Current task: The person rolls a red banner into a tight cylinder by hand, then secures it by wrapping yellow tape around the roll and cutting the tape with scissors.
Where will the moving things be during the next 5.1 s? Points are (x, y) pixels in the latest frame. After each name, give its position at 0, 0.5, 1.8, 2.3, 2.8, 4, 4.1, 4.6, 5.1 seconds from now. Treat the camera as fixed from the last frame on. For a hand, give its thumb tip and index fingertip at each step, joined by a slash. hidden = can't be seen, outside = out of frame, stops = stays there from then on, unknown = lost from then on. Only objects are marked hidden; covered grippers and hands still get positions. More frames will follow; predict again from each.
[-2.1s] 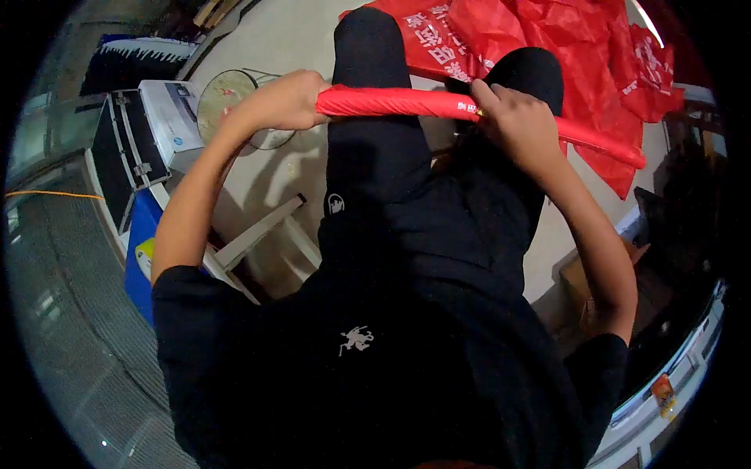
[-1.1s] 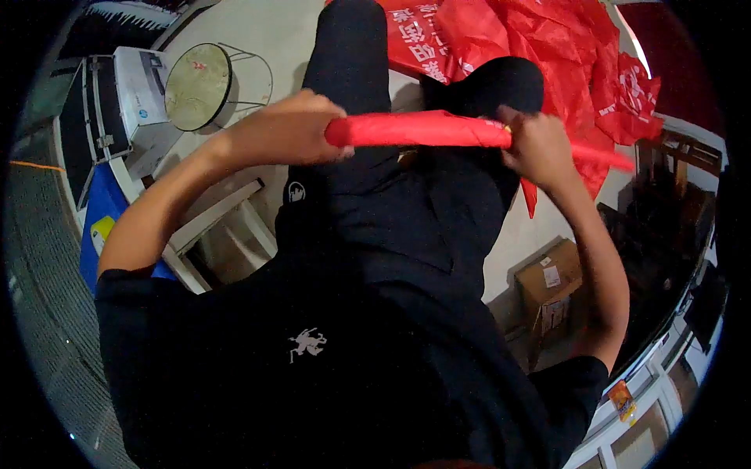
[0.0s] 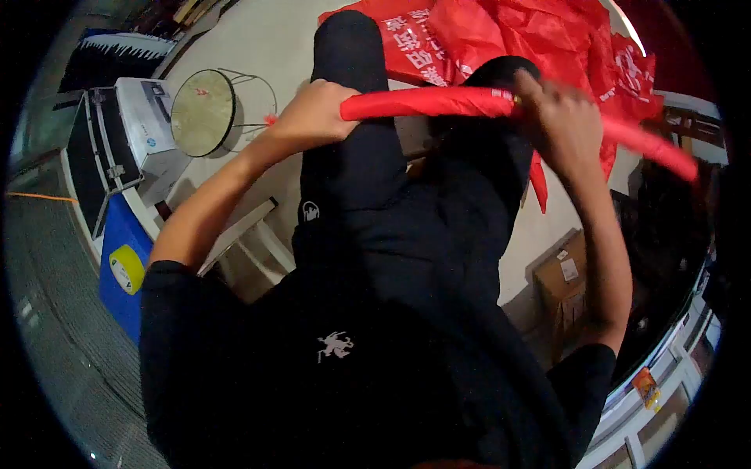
rolled red banner: (493, 102) (525, 62) (455, 95) (383, 106) (363, 110) (376, 121) (385, 122) (382, 129) (374, 52)
small yellow tape scrap: (516, 100) (516, 100) (516, 100) (516, 100) hidden (617, 185) (599, 180) hidden hidden
left hand: (360, 114)/(352, 111) (438, 185)/(386, 178) (330, 90)/(342, 64) (247, 75)/(242, 68) (229, 76)/(221, 67) (194, 102)/(188, 97) (186, 104)/(184, 92) (79, 82)/(72, 78) (98, 99)/(105, 68)
right hand: (529, 104)/(524, 82) outside/(584, 8) (485, 104)/(500, 99) (468, 129)/(466, 103) (423, 102)/(418, 100) (625, 180)/(627, 186) (617, 193)/(623, 192) (539, 179)/(488, 159) (545, 146)/(527, 100)

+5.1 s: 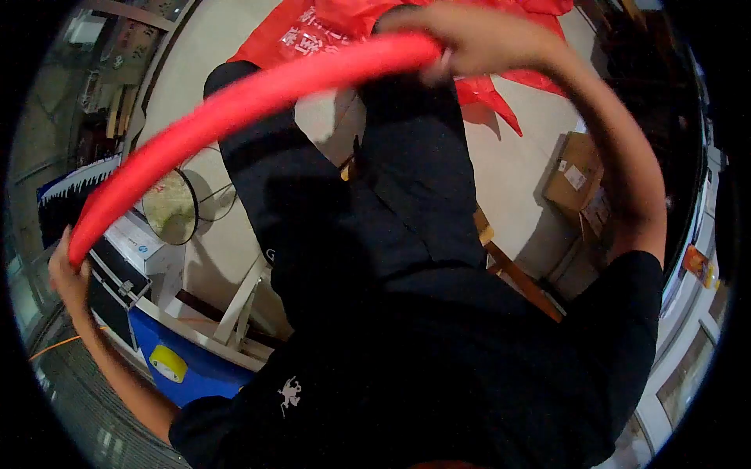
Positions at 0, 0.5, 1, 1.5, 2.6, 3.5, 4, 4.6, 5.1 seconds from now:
rolled red banner: (229, 109) (376, 39) (273, 101) (331, 110) (381, 131) (414, 198) (329, 62) (341, 51) (449, 88)
left hand: (77, 251)/(68, 228) (254, 262)/(244, 238) (141, 172)/(132, 171) (214, 233)/(212, 216) (269, 262)/(269, 224) (286, 317)/(306, 300) (197, 179)/(189, 152) (189, 153)/(185, 137) (288, 263)/(266, 260)

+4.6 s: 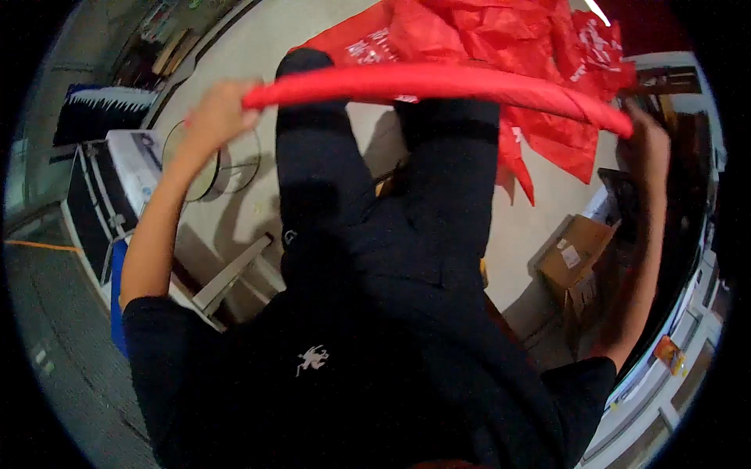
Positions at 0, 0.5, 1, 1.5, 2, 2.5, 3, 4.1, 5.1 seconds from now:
rolled red banner: (434, 81) (524, 142) (365, 120) (442, 88) (397, 64) (359, 105) (337, 161) (350, 145) (323, 148)
left hand: (255, 111)/(258, 95) (318, 247)/(295, 239) (186, 132)/(191, 111) (267, 214)/(250, 215) (198, 126)/(198, 96) (191, 140)/(188, 121) (231, 177)/(232, 158) (275, 175)/(271, 153) (226, 187)/(225, 178)
right hand: (621, 132)/(621, 106) (677, 106)/(683, 74) (542, 151)/(540, 131) (651, 47)/(652, 31) (622, 100)/(620, 73) (584, 115)/(589, 108) (500, 179)/(505, 121) (295, 172)/(297, 148) (302, 166)/(293, 144)

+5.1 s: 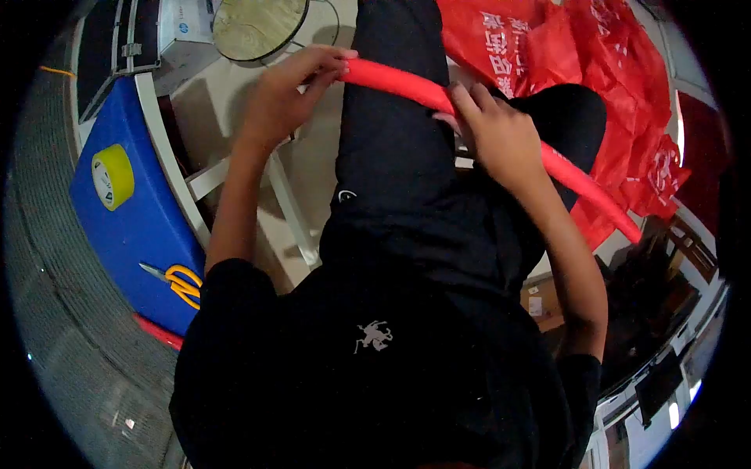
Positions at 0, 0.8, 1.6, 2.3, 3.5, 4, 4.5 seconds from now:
rolled red banner: (499, 127) (465, 101) (496, 116) (499, 113) (332, 30) (414, 26) (519, 114)
yellow tape roll: (113, 177) (98, 181) (119, 173) (118, 181) (83, 197) (205, 173) (415, 260)
left hand: (338, 76)/(345, 64) (116, 156)/(95, 153) (120, 152)/(116, 145) (112, 167)/(108, 163) (55, 196)/(52, 193) (173, 144)/(171, 130) (419, 237)/(426, 221)
right hand: (450, 118)/(458, 89) (409, 102)/(416, 70) (412, 102)/(421, 73) (413, 100)/(423, 74) (402, 89)/(410, 57) (406, 88)/(419, 55) (414, 83)/(425, 53)

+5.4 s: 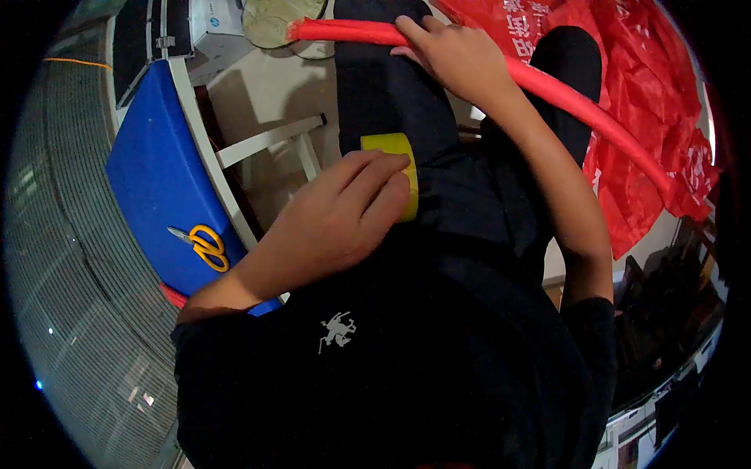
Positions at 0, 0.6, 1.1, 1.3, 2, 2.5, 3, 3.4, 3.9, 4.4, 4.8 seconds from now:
rolled red banner: (516, 73) (517, 72) (518, 71) (516, 71) (514, 74) (528, 115) (529, 135) (528, 134) (535, 142) (547, 160) (540, 147)
yellow tape roll: (393, 174) (384, 176) (382, 171) (378, 175) (380, 171) (383, 164) (383, 167) (376, 171) (382, 176) (396, 195) (387, 177)
left hand: (385, 204)/(399, 183) (373, 196)/(385, 168) (363, 200)/(372, 183) (363, 204)/(374, 182) (350, 179)/(379, 144) (369, 145)/(376, 130) (354, 142)/(355, 129) (355, 142)/(350, 119) (364, 160)/(360, 143) (383, 144)/(378, 123) (375, 133)/(381, 104)
right hand: (400, 52)/(405, 22) (399, 52)/(404, 22) (400, 52)/(407, 22) (400, 52)/(408, 23) (405, 54)/(410, 30) (468, 98)/(446, 67) (474, 121)/(447, 93) (483, 123)/(443, 91) (506, 134)/(470, 104) (516, 149)/(482, 123) (516, 140)/(483, 112)

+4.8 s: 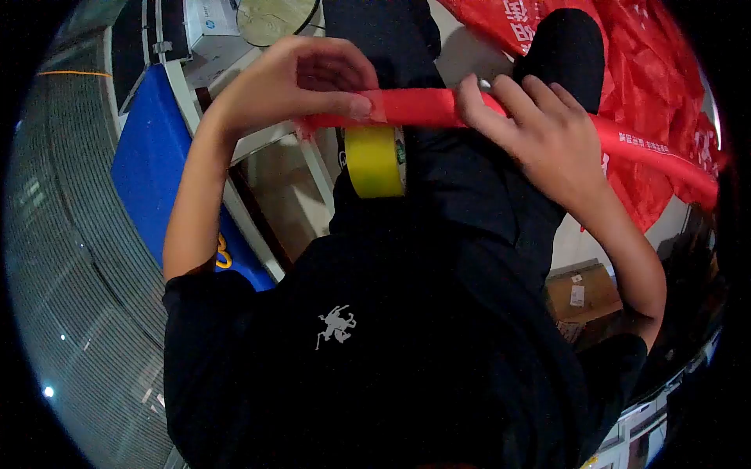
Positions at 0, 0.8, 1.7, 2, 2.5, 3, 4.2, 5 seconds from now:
rolled red banner: (534, 121) (540, 119) (549, 137) (545, 155) (527, 147) (499, 154) (442, 190) (407, 176)
yellow tape roll: (374, 161) (381, 144) (393, 157) (391, 163) (387, 150) (381, 153) (349, 192) (327, 210)
left hand: (359, 116)/(365, 88) (371, 127)/(391, 73) (415, 177)/(391, 92) (409, 184)/(394, 105) (405, 170)/(323, 65) (387, 181)/(388, 74) (379, 171)/(381, 135) (344, 189)/(339, 149)
right hand: (509, 116)/(469, 87) (509, 113)/(480, 82) (496, 137)/(492, 101) (487, 163)/(495, 117) (482, 166)/(488, 137) (479, 167)/(460, 149) (461, 178)/(446, 220) (401, 177)/(428, 200)

